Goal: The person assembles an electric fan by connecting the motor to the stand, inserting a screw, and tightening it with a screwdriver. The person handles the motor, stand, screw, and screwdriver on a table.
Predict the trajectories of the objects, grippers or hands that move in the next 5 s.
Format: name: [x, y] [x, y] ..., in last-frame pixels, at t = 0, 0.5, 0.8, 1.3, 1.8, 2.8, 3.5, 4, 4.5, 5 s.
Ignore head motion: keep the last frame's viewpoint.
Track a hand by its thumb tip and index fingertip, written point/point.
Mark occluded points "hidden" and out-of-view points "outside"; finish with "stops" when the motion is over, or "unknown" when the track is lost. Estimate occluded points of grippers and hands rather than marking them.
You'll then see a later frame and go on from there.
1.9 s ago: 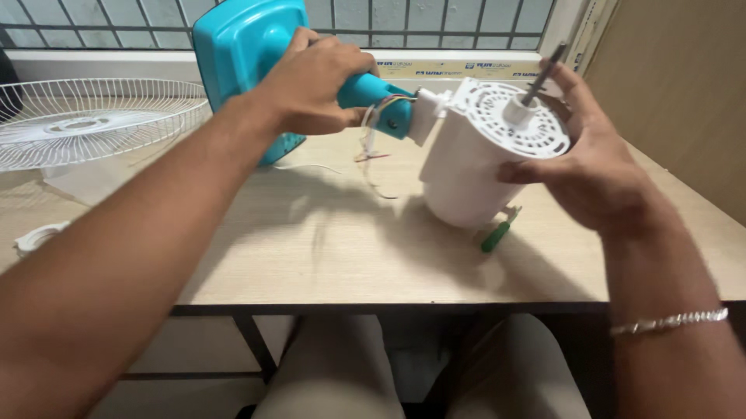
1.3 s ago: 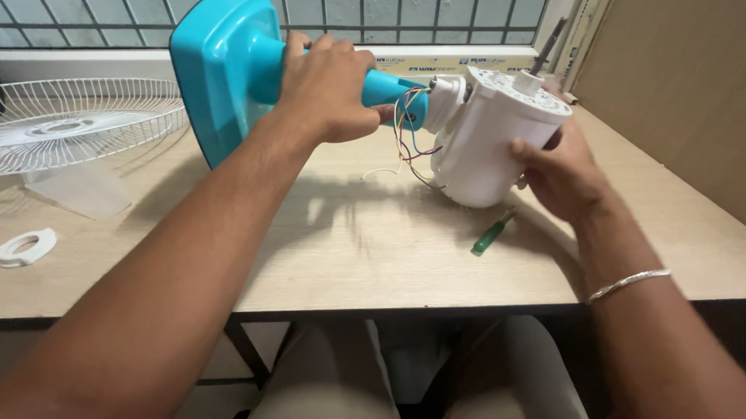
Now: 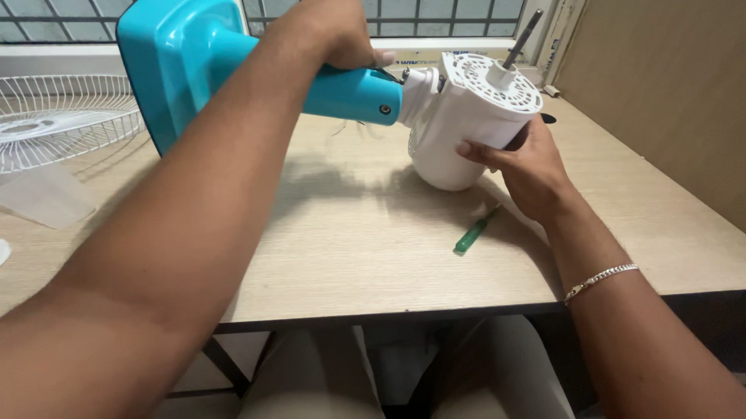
green screwdriver: [474, 233] [474, 233] [474, 233] [474, 233] [449, 232] [399, 22] [405, 13] [409, 7] [454, 121] [449, 131]
left hand: [391, 61]/[356, 45] [422, 71]/[394, 66] [411, 187]/[378, 192] [354, 89]/[370, 84] [361, 95]/[378, 82] [386, 94]/[386, 90] [385, 95]/[367, 56] [383, 97]/[380, 76] [388, 100]/[399, 92] [387, 100]/[400, 92]
right hand: [461, 151]/[488, 99] [470, 147]/[488, 100] [478, 140]/[496, 96] [507, 179]/[532, 188] [439, 245]/[450, 234] [406, 34]/[406, 7] [397, 48]/[393, 60] [415, 12]/outside [428, 100]/[428, 109] [424, 110]/[423, 119]

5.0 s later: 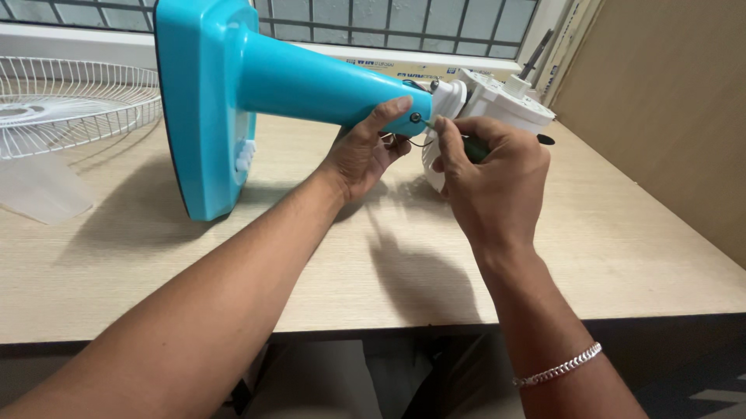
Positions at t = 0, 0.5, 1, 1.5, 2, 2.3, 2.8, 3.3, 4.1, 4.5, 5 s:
green screwdriver: [466, 143] [450, 143] [451, 141] [467, 136] [445, 143] [455, 147] [448, 146] [440, 144] [444, 144] [434, 148] [439, 143]
right hand: [439, 120]/[436, 129] [418, 131]/[449, 128] [427, 118]/[435, 139] [448, 102]/[453, 113] [427, 137]/[429, 133] [437, 123]/[429, 141] [425, 130]/[435, 124] [428, 120]/[432, 139] [428, 122]/[440, 131] [429, 124]/[419, 150] [420, 125]/[429, 128]

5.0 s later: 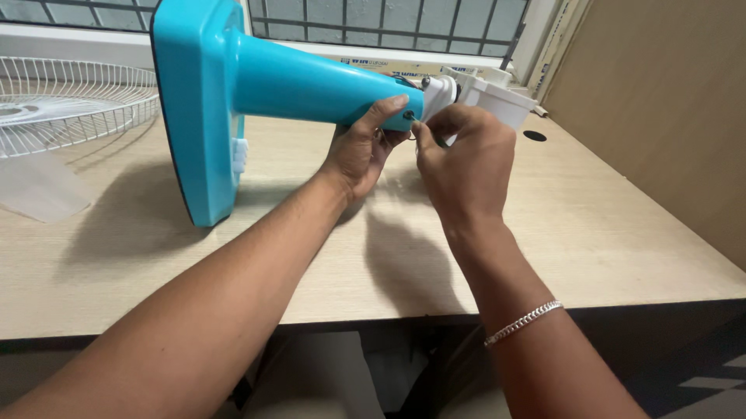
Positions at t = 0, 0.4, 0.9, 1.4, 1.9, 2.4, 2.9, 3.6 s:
teal fan stand with white motor: [339, 93] [342, 94] [342, 96] [342, 96] [342, 96] [340, 95] [335, 91] [323, 95]
green screwdriver: [436, 140] [432, 145] [437, 142] [433, 146] [434, 144] [437, 162] [507, 99] [508, 98]
left hand: [398, 105]/[396, 87] [401, 107]/[393, 78] [401, 108]/[391, 77] [402, 110]/[391, 76] [404, 109]/[394, 74] [401, 108]/[397, 91] [387, 95]/[351, 77] [361, 96]/[353, 94]
right hand: [416, 122]/[426, 125] [427, 124]/[425, 134] [420, 130]/[428, 128] [421, 119]/[426, 129] [417, 123]/[426, 127] [427, 127]/[418, 144] [470, 93]/[468, 108] [486, 89]/[481, 104]

